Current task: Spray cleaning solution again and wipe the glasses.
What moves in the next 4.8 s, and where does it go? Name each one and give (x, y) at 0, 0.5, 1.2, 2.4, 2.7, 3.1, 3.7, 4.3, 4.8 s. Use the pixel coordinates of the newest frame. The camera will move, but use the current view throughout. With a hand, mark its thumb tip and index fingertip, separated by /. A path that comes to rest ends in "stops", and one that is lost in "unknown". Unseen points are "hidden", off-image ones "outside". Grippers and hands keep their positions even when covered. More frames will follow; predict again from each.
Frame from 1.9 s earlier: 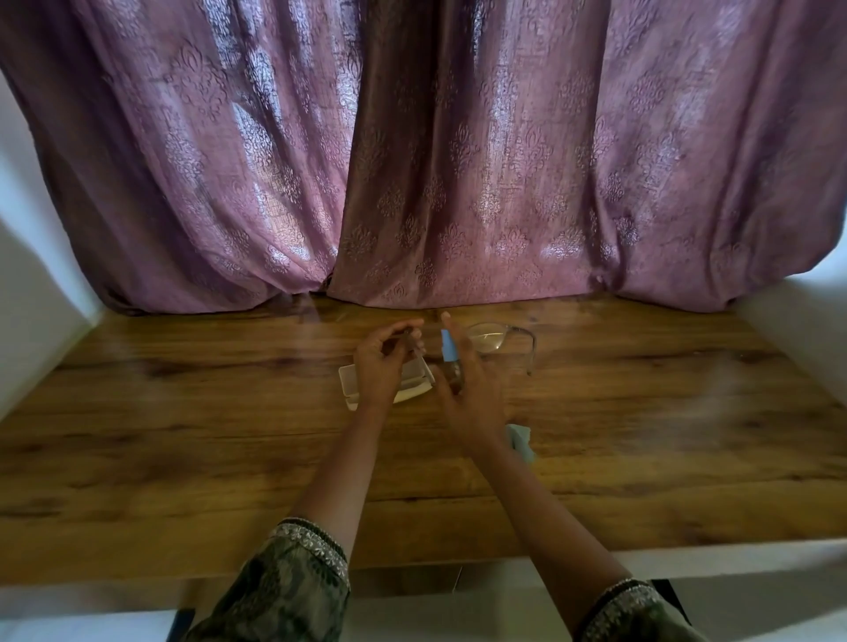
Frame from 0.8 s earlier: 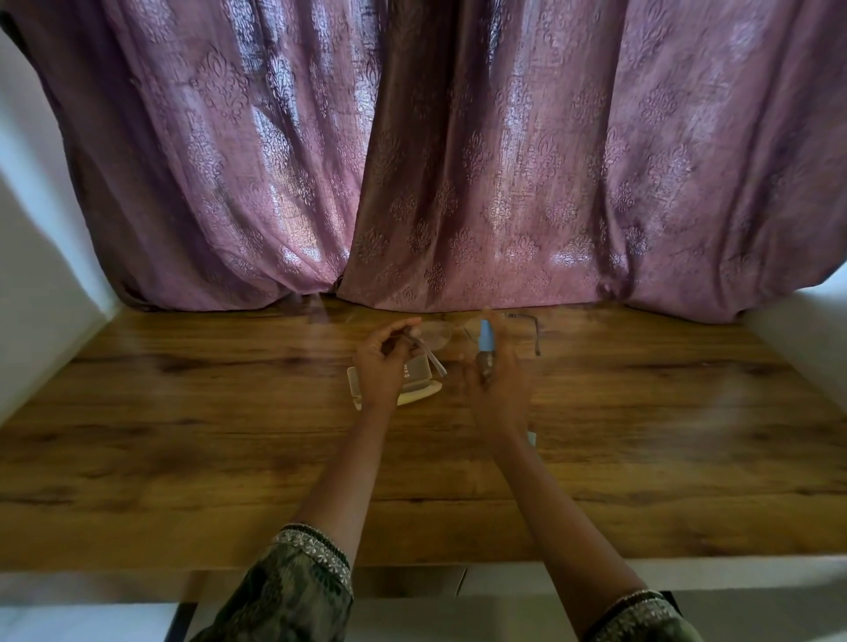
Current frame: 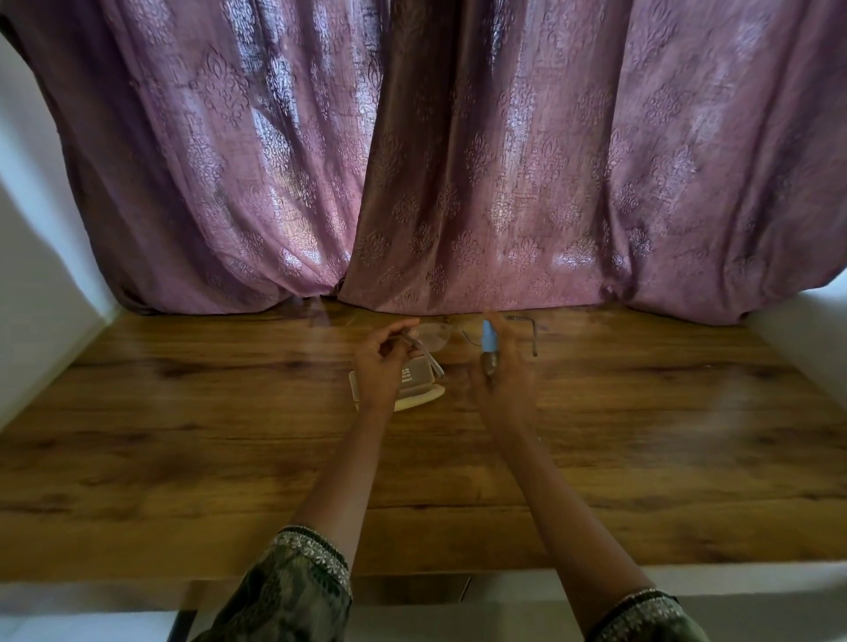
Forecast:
thin-framed eyeglasses: (457, 331) (454, 330) (442, 322) (442, 326) (448, 339) (454, 351) (470, 345) (477, 342) (472, 338)
small spray bottle with blue top: (490, 355) (485, 358) (502, 356) (494, 366) (502, 373) stops
grey-green cleaning cloth: (527, 442) (527, 442) (527, 442) (527, 442) (521, 445) (514, 448) (489, 387) (458, 372) (453, 371)
left hand: (411, 335)/(413, 319) (410, 333)/(411, 318) (398, 328)/(401, 314) (399, 335)/(402, 316) (404, 346)/(407, 326) (408, 356)/(411, 339) (423, 354)/(425, 336) (432, 347)/(431, 327) (427, 344)/(430, 330)
right hand: (477, 357)/(490, 313) (469, 362)/(482, 324) (501, 370)/(506, 358) (496, 392)/(511, 385) (511, 428)/(524, 413) (517, 449)/(518, 439) (471, 369)/(470, 359) (450, 369)/(450, 354) (455, 365)/(453, 354)

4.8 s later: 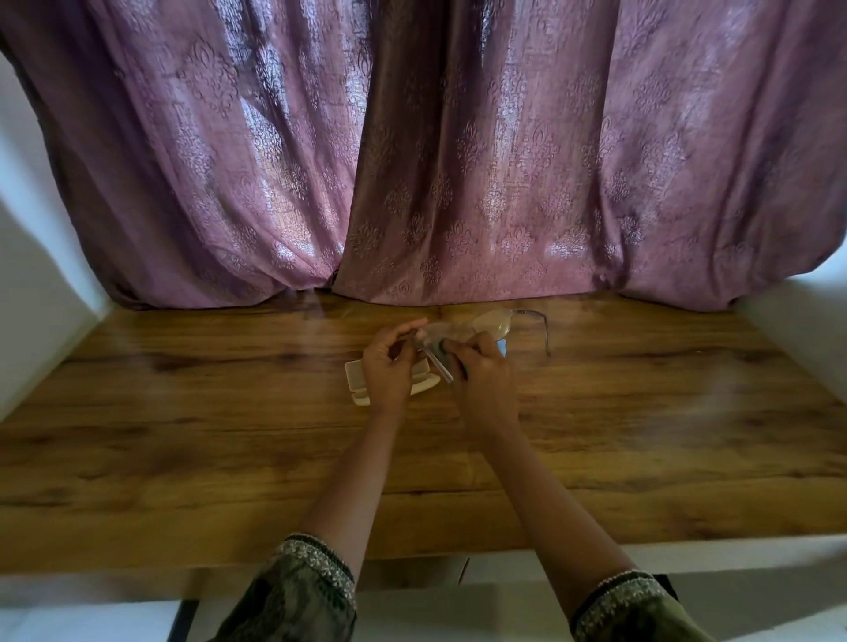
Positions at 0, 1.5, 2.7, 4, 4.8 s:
grey-green cleaning cloth: (445, 349) (423, 342) (422, 329) (425, 336) (481, 329)
left hand: (422, 333)/(424, 318) (408, 326)/(410, 312) (405, 324)/(404, 307) (411, 326)/(413, 308) (407, 326)/(410, 313)
right hand: (449, 352)/(447, 342) (425, 354)/(423, 340) (429, 338)/(427, 330) (432, 349)/(430, 336) (488, 337)/(488, 324)

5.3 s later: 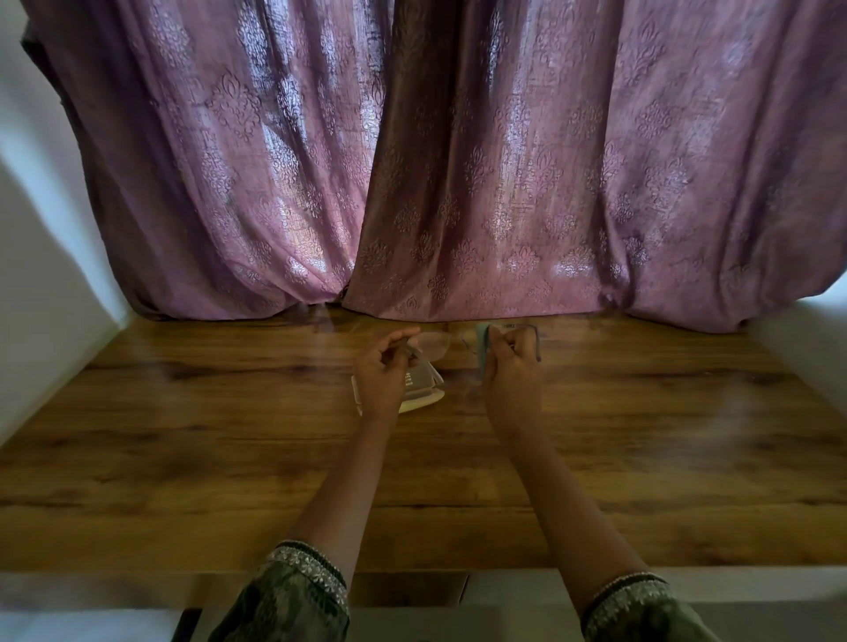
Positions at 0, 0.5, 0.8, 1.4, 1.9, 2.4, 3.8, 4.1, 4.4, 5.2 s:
thin-framed eyeglasses: (457, 338) (459, 341) (459, 342) (456, 340) (458, 338) (454, 336) (430, 316) (432, 319) (434, 322) (443, 322)
grey-green cleaning cloth: (483, 343) (475, 351) (486, 354) (468, 360) (471, 359) (475, 363) (491, 341) (441, 317) (495, 320) (482, 322)
left hand: (408, 343)/(413, 329) (410, 345)/(416, 331) (413, 346)/(418, 333) (407, 344)/(413, 330) (408, 345)/(415, 329) (407, 343)/(413, 329) (411, 324)/(414, 323) (429, 323)/(430, 317) (426, 328)/(429, 319) (440, 325)/(442, 320)
right hand: (492, 351)/(493, 332) (479, 359)/(481, 336) (493, 358)/(498, 337) (474, 365)/(476, 343) (478, 365)/(478, 346) (481, 367)/(482, 345) (501, 340)/(498, 319) (455, 320)/(450, 297) (502, 320)/(498, 303) (487, 322)/(487, 310)

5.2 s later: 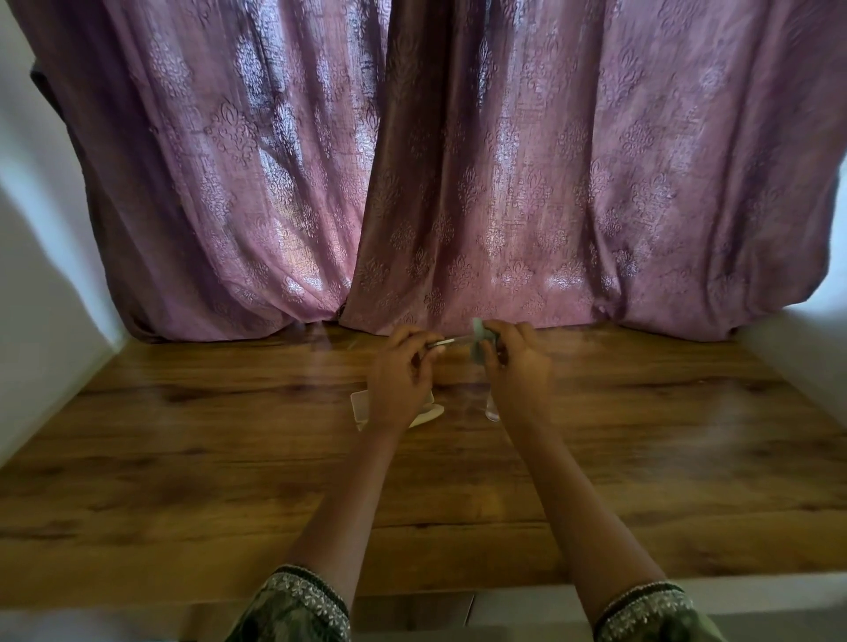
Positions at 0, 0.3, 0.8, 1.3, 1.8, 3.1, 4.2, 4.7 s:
thin-framed eyeglasses: (442, 339) (435, 339) (435, 306) (457, 314) (456, 337) (442, 348) (444, 352) (447, 355)
grey-green cleaning cloth: (480, 338) (488, 344) (542, 394) (507, 377) (498, 367) (460, 356) (486, 364) (455, 371)
left hand: (440, 342)/(441, 337) (434, 344)/(435, 338) (401, 320)/(411, 316) (385, 336)/(401, 341) (414, 337)/(422, 329) (427, 357)/(435, 347) (426, 361)/(436, 352) (435, 362)/(445, 354)
right hand: (486, 337)/(485, 326) (501, 338)/(501, 331) (548, 387)/(540, 385) (503, 338)/(484, 361) (496, 331)/(477, 348) (471, 360)/(462, 345) (484, 365)/(477, 353) (456, 373)/(448, 357)

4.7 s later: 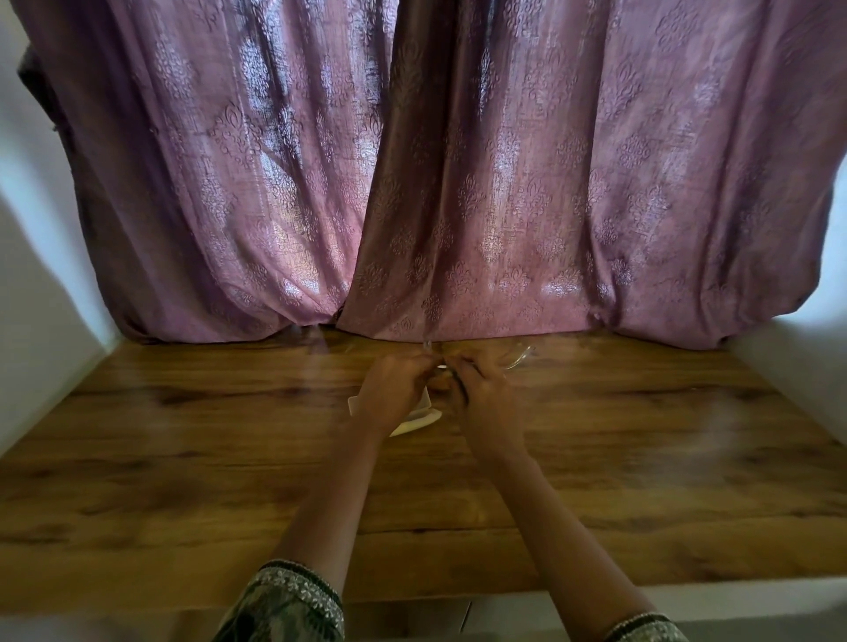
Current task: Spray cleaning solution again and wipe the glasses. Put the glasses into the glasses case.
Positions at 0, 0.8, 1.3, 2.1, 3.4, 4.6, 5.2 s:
thin-framed eyeglasses: (447, 360) (445, 364) (441, 357) (444, 346) (472, 356) (474, 374) (471, 360)
grey-green cleaning cloth: (457, 376) (534, 358) (523, 395) (523, 462) stops
left hand: (436, 367)/(446, 359) (430, 368)/(440, 358) (402, 352)/(406, 341) (404, 344)/(413, 336) (423, 349)/(419, 327) (430, 370)/(440, 356) (427, 358)/(430, 343)
right hand: (456, 378)/(448, 362) (537, 363)/(528, 349) (526, 386)/(527, 381) (531, 415)/(525, 410) (526, 357)/(517, 341) (520, 374)/(519, 364) (521, 366)/(518, 357)

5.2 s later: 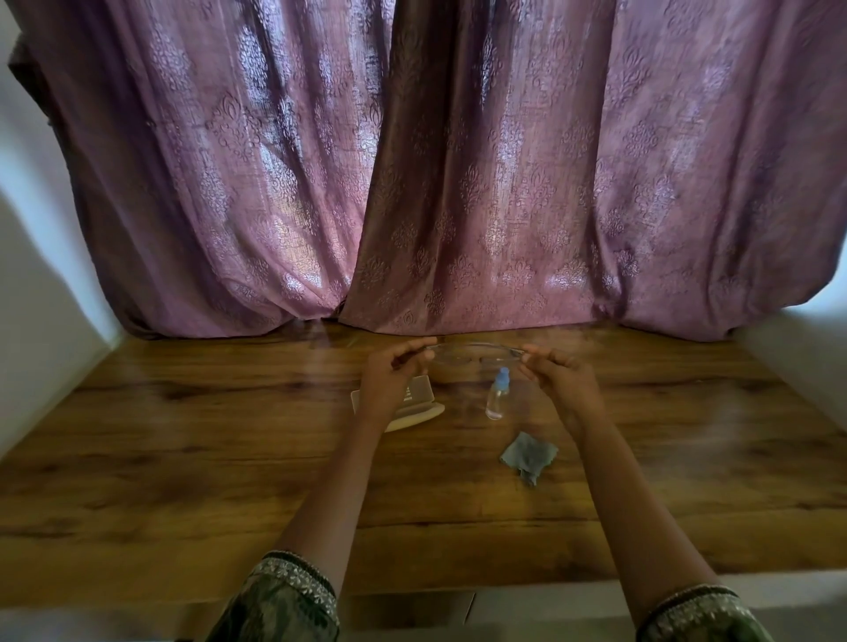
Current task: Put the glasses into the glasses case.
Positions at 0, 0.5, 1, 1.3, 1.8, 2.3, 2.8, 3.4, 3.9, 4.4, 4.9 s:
thin-framed eyeglasses: (474, 353) (478, 338) (472, 343) (465, 339) (454, 348) (451, 359) (426, 416) (415, 462) (405, 457) stops
translucent glasses case: (400, 404) (400, 404) (400, 404) (400, 404) (400, 404) (396, 406) (404, 426) (399, 445) stops
left hand: (429, 352)/(433, 337) (428, 325)/(432, 331) (420, 330)/(428, 335) (391, 324)/(404, 334) (363, 414)/(361, 417) (370, 435)/(367, 431) (363, 445)/(361, 434) (362, 463)/(358, 450) (368, 463)/(364, 448) stops
right hand: (525, 359)/(521, 350) (528, 331)/(522, 329) (521, 338)/(513, 331) (512, 339)/(508, 331) (501, 349)/(496, 342) (496, 361)/(491, 354) (471, 415)/(465, 410) (457, 452)/(453, 448) (449, 453)/(453, 447) (446, 465)/(454, 448) (448, 464)/(458, 445)

